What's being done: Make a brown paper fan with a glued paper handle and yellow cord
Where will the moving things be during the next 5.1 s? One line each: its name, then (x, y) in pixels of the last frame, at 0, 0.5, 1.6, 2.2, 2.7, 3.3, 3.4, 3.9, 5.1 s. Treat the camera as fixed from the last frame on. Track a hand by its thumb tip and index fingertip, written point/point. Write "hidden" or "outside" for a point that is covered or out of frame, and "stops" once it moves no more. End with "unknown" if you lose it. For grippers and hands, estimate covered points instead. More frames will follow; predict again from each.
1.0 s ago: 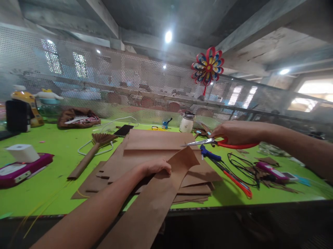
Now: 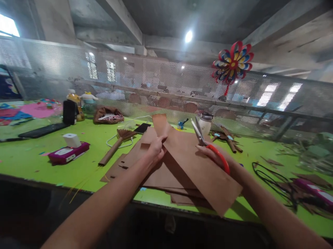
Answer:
red and yellow handled scissors: (208, 147) (212, 159) (204, 172) stops
brown paper strip: (195, 165) (187, 164) (177, 148) (173, 147) (173, 146) (178, 144) (180, 144) (189, 161) (194, 144)
left hand: (169, 137)/(170, 134) (172, 139)/(174, 137) (168, 137)/(173, 136) (164, 134)/(169, 133) (165, 132)/(170, 131) (178, 143)/(181, 142) (178, 143)/(180, 142) (190, 158)/(191, 158) (187, 149)/(186, 146)
right hand: (199, 147)/(199, 151) (202, 157)/(203, 150) (191, 160)/(192, 168) (185, 159)/(191, 164) (184, 159)/(188, 164) (186, 156)/(189, 161) (184, 157)/(189, 163) (196, 144)/(202, 139) (195, 149)/(192, 151)

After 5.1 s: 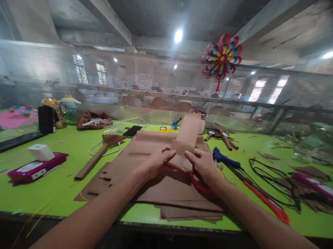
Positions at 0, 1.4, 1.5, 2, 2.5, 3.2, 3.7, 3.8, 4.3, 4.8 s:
brown paper strip: (185, 147) (194, 151) (193, 151) (190, 147) (185, 155) (170, 146) (173, 151) (173, 148) (172, 147) (170, 150)
left hand: (178, 153)/(177, 149) (183, 160)/(178, 163) (182, 160)/(178, 163) (178, 158)/(176, 160) (179, 153)/(179, 153) (169, 142)/(174, 143) (170, 141)/(175, 143) (170, 141)/(175, 143) (170, 140)/(173, 141) (168, 140)/(171, 141)
right hand: (186, 153)/(184, 154) (204, 138)/(199, 142) (204, 138)/(199, 144) (186, 157)/(183, 151) (182, 163)/(180, 156) (182, 159)/(181, 157) (178, 165)/(175, 166) (178, 166)/(175, 167) (181, 158)/(175, 166) (182, 155)/(183, 155)

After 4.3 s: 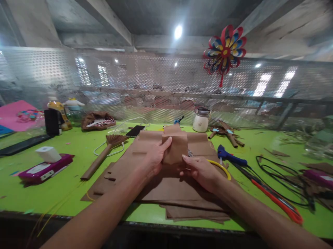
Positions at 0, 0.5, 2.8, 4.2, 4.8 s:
brown paper strip: (175, 146) (174, 148) (185, 148) (192, 152) (195, 146)
left hand: (173, 139)/(176, 140) (172, 139)/(174, 140) (178, 146)/(180, 147) (186, 163)/(190, 161) (180, 146)/(183, 145)
right hand: (185, 157)/(179, 165) (186, 154)/(188, 153) (181, 164)/(184, 170) (187, 163)/(187, 160) (191, 147)/(197, 153)

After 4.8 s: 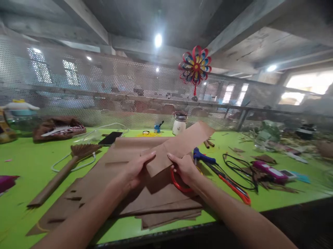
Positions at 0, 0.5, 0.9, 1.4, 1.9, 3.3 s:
red and yellow handled scissors: (180, 178) (180, 174) (179, 172) (195, 169) (185, 171) (180, 175)
brown paper strip: (172, 152) (165, 153) (160, 154) (153, 144) (151, 140) (151, 150)
left hand: (157, 154)/(160, 152) (151, 153)/(154, 150) (149, 152)/(152, 149) (140, 146)/(143, 141) (139, 145)/(142, 139) (145, 148)/(149, 143)
right hand: (167, 154)/(173, 159) (175, 162)/(178, 168) (188, 184)/(180, 169) (204, 183)/(189, 171) (191, 187)/(179, 172) (174, 170)/(179, 179)

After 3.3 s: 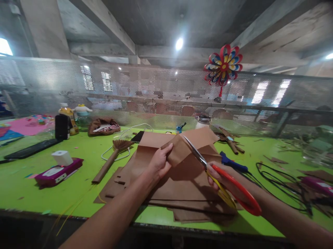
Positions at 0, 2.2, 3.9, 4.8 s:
red and yellow handled scissors: (214, 173) hidden (212, 176) (205, 164)
brown paper strip: (180, 148) (181, 151) (176, 151) (170, 152)
left hand: (175, 145)/(178, 141) (177, 149)/(179, 145) (174, 148)/(175, 145) (165, 149)/(166, 148)

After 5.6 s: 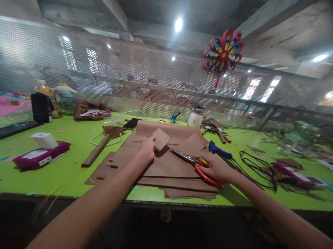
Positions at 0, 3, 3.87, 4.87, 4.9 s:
red and yellow handled scissors: (198, 164) (196, 171) stops
brown paper strip: (160, 139) (113, 158) (86, 178) (128, 156) (129, 155)
brown paper offcut: (192, 145) (229, 150) (121, 180) (146, 154) (147, 154)
left hand: (157, 136)/(157, 134) (107, 158)/(108, 147) (74, 179)/(73, 165) (128, 152)/(129, 148) (129, 150)/(131, 147)
right hand: (199, 166)/(193, 158) (238, 163)/(238, 163) (138, 187)/(139, 182) (162, 157)/(159, 160) (162, 157)/(159, 160)

